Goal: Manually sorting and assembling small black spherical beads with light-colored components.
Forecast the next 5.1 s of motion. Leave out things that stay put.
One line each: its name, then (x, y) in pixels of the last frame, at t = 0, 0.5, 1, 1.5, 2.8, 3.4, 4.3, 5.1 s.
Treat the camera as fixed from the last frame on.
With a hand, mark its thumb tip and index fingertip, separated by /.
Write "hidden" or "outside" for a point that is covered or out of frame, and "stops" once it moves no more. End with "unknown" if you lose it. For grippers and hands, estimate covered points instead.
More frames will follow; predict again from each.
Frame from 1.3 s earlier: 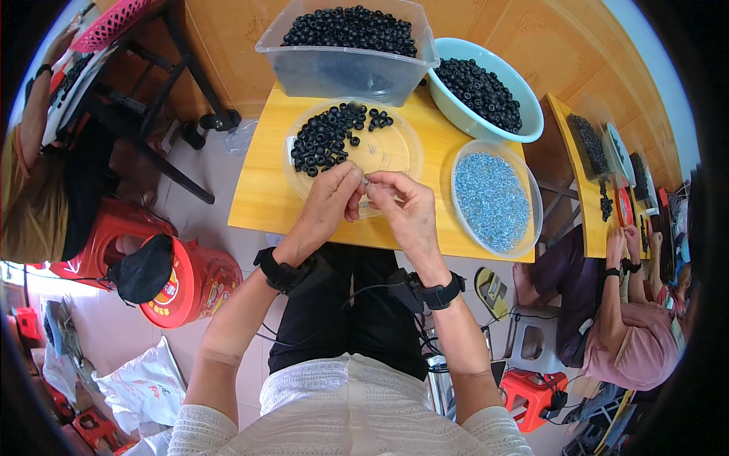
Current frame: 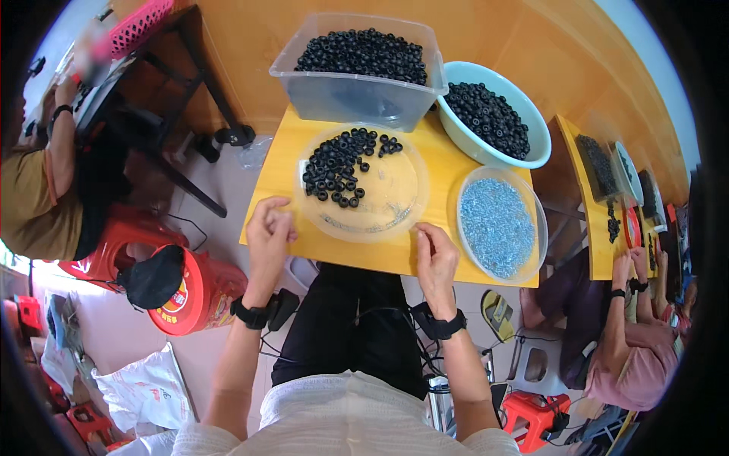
black round bead: (360, 193) (360, 193) (360, 193) (360, 193) (360, 193) (360, 193) (363, 193) (339, 259)
left hand: (294, 215)/(292, 207) (257, 252)/(263, 250) (268, 207)/(279, 204) (255, 219)/(268, 216) (341, 314)/(346, 280) (391, 324)/(387, 305) (287, 196)/(289, 202) (341, 270)/(347, 250)
right hand: (420, 235)/(420, 228) (413, 234)/(412, 231) (405, 247)/(402, 243) (279, 358)/(287, 313) (344, 228)/(340, 219) (358, 225)/(355, 218) (369, 197)/(363, 185) (351, 261)/(350, 256)

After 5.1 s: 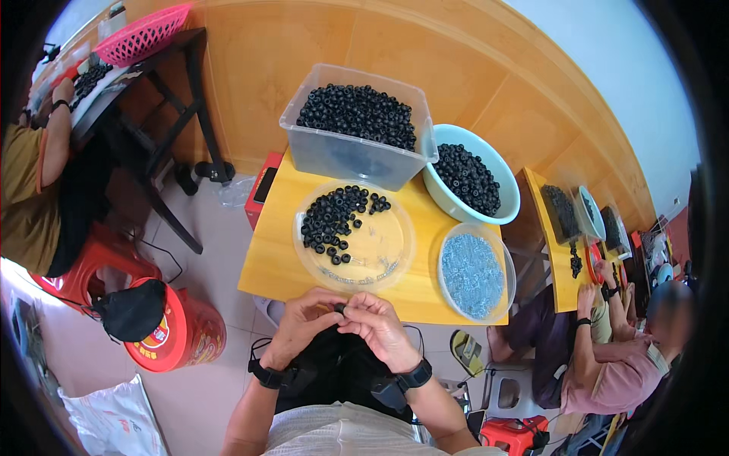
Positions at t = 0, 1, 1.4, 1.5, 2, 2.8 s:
black round bead: (339, 308) (310, 265) (309, 266) (310, 266) (310, 271) (332, 319)
left hand: (340, 318)/(345, 300) (313, 271)/(313, 260) (311, 273)/(311, 263) (310, 273)/(311, 263) (309, 277)/(312, 265) (333, 323)/(338, 311)
right hand: (349, 309)/(348, 305) (387, 246)/(384, 236) (384, 245)/(384, 239) (384, 244)/(385, 239) (388, 248)/(383, 243) (340, 317)/(342, 310)

